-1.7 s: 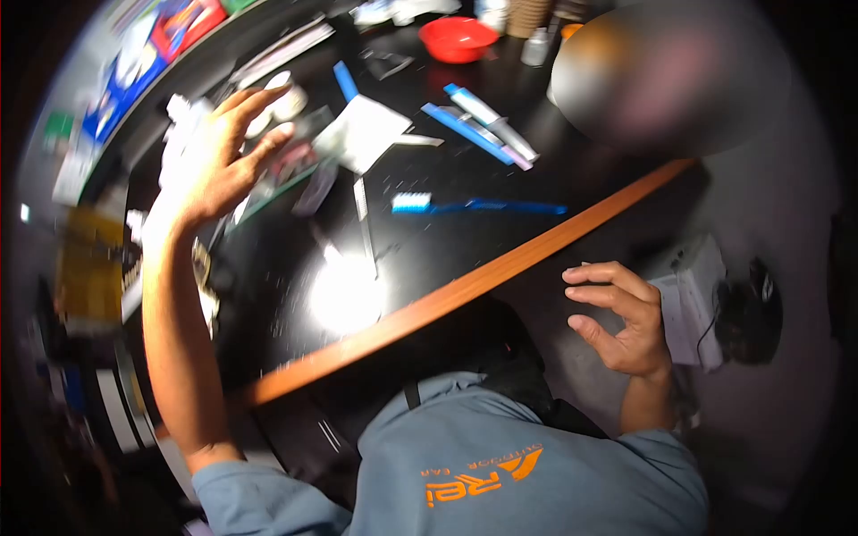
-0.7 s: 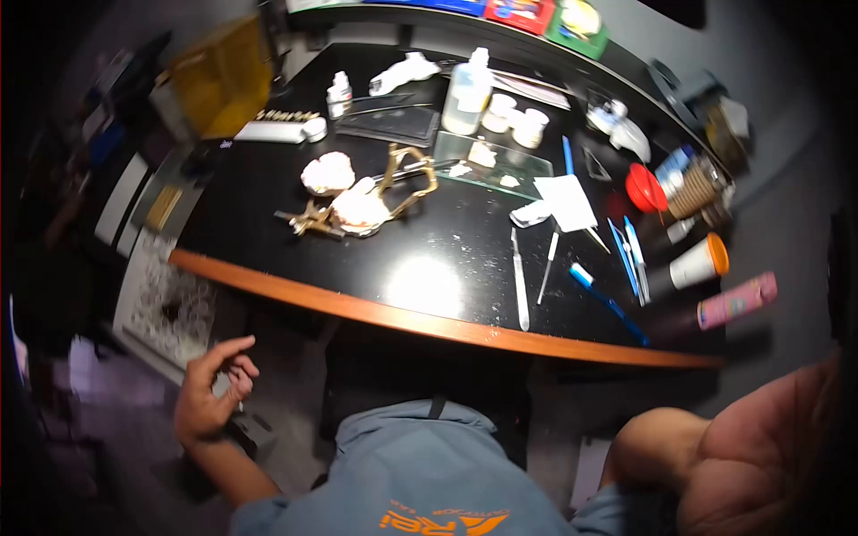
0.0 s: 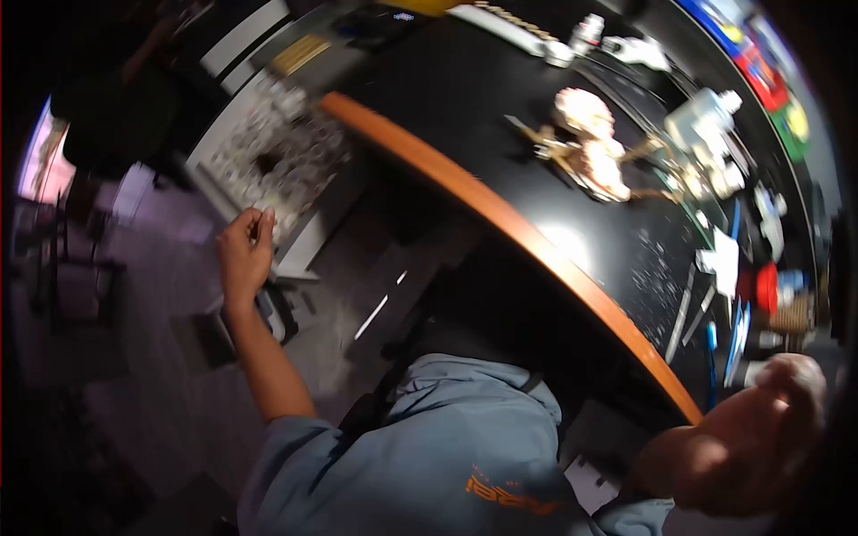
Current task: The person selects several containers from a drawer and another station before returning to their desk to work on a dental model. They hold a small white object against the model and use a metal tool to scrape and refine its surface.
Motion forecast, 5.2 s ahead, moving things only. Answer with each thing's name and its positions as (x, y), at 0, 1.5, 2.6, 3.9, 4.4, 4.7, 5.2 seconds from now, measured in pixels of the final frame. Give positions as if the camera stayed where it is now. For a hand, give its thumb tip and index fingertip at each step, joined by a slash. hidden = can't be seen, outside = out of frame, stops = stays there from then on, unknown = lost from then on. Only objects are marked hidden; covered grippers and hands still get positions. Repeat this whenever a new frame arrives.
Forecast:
left hand: (270, 210)/(265, 228) (239, 199)/(242, 202) (246, 205)/(247, 201) (250, 209)/(248, 206) (252, 208)/(248, 207) (250, 209)/(248, 208) (244, 203)/(244, 205)
right hand: (736, 442)/(785, 397) (548, 288)/(565, 286) (594, 294)/(586, 286) (580, 289)/(568, 280) (572, 296)/(557, 281) stops

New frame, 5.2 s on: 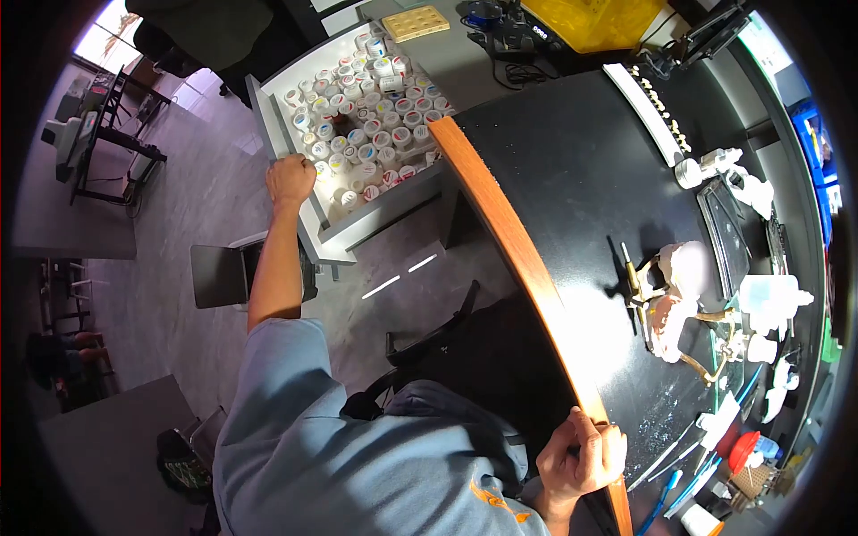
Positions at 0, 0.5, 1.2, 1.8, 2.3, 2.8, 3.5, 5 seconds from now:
left hand: (304, 162)/(303, 163) (315, 169)/(308, 169) (306, 162)/(304, 165) (308, 163)/(306, 163) (306, 165)/(306, 163) (308, 167)/(306, 164) (307, 168)/(306, 166) (587, 437)/(618, 410)
right hand: (582, 424)/(580, 408) (577, 426)/(576, 411) (582, 423)/(578, 411) (585, 422)/(578, 412) (578, 426)/(577, 411) (579, 426)/(575, 411) (572, 413)/(572, 407) (593, 427)/(632, 405)

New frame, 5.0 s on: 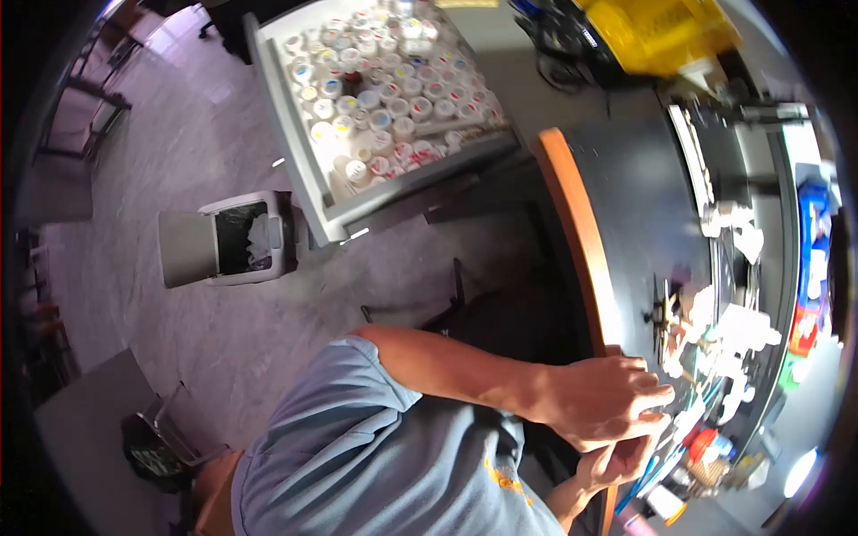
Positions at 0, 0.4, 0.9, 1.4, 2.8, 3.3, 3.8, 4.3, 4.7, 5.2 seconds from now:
left hand: (624, 438)/(651, 417) (629, 437)/(641, 425) (634, 426)/(656, 423) (629, 424)/(648, 424) (636, 434)/(648, 421) (640, 454)/(659, 427) (633, 450)/(660, 427) stops
right hand: (619, 427)/(649, 409) (630, 443)/(642, 437) (629, 451)/(644, 447) outside (641, 441)/(672, 438) (637, 449)/(644, 441) (643, 437)/(653, 437) (632, 439)/(642, 439) (638, 436)/(646, 438) (641, 439)/(645, 440)

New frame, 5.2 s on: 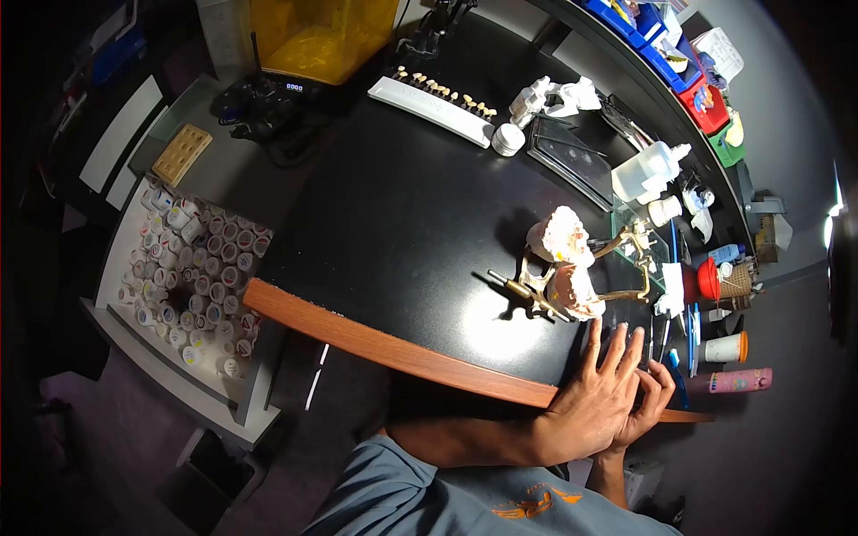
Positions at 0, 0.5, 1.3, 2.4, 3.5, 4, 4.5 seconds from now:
small dark bottle with red cap: (180, 296) (180, 296) (178, 298) hidden (162, 354) stops
left hand: (621, 402)/(633, 357) (612, 452)/(625, 433) (204, 298)/(186, 287) (168, 281)/(148, 273) (202, 281)/(195, 267) (602, 427)/(625, 389) (610, 399)/(617, 358)

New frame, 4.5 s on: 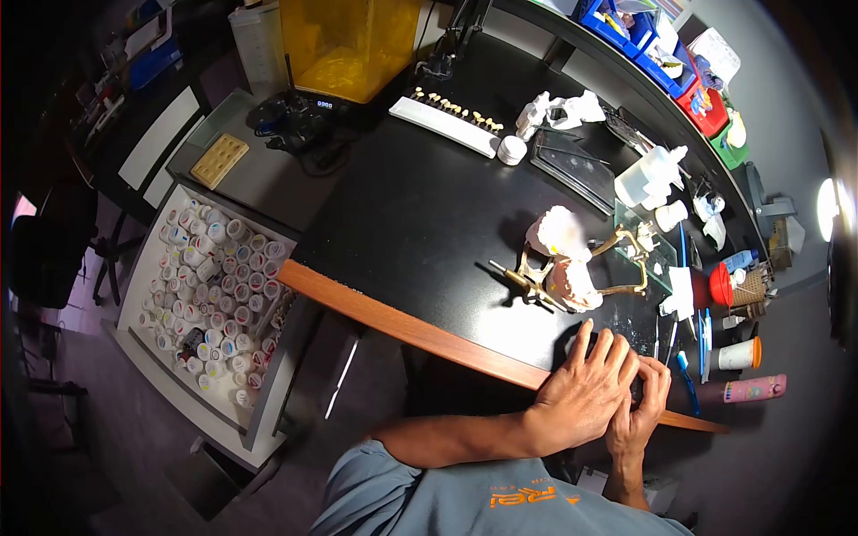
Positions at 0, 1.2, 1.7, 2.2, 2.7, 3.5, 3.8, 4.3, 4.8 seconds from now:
left hand: (612, 393)/(619, 352) (615, 394)/(620, 347) (616, 398)/(633, 340) (621, 401)/(643, 340) (621, 401)/(646, 343) (616, 403)/(634, 346) (614, 401)/(632, 343) (615, 398)/(628, 345) (220, 282)/(223, 279)
right hand: (620, 384)/(634, 365) (619, 378)/(630, 354) (616, 374)/(641, 342) (613, 382)/(647, 344) (618, 378)/(657, 342) (613, 377)/(644, 345) (614, 375)/(638, 349) (613, 375)/(635, 350) (625, 378)/(636, 364)

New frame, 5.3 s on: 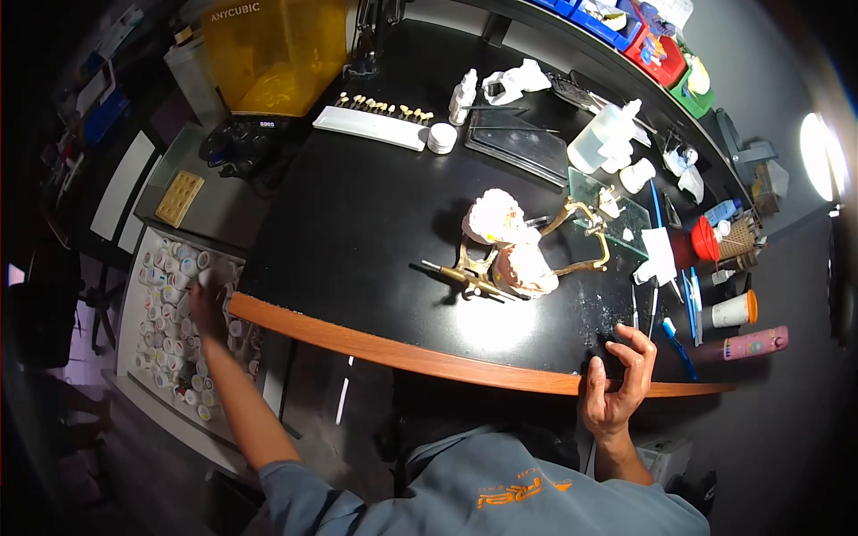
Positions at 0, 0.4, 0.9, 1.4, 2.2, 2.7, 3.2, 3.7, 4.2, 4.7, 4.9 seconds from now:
white powder jar with red-labelled lid: (206, 280) (174, 298) (159, 330) (205, 335) (283, 302) (321, 273) (316, 271) stops
left hand: (205, 278)/(205, 268) (157, 314)/(168, 292) (162, 318)/(150, 322) (215, 333)/(197, 331) (295, 310)/(239, 275) (349, 280)/(250, 229) (352, 287)/(281, 243) (341, 288)/(286, 240) (344, 288)/(294, 234) (345, 288)/(238, 233) (345, 286)/(259, 227)

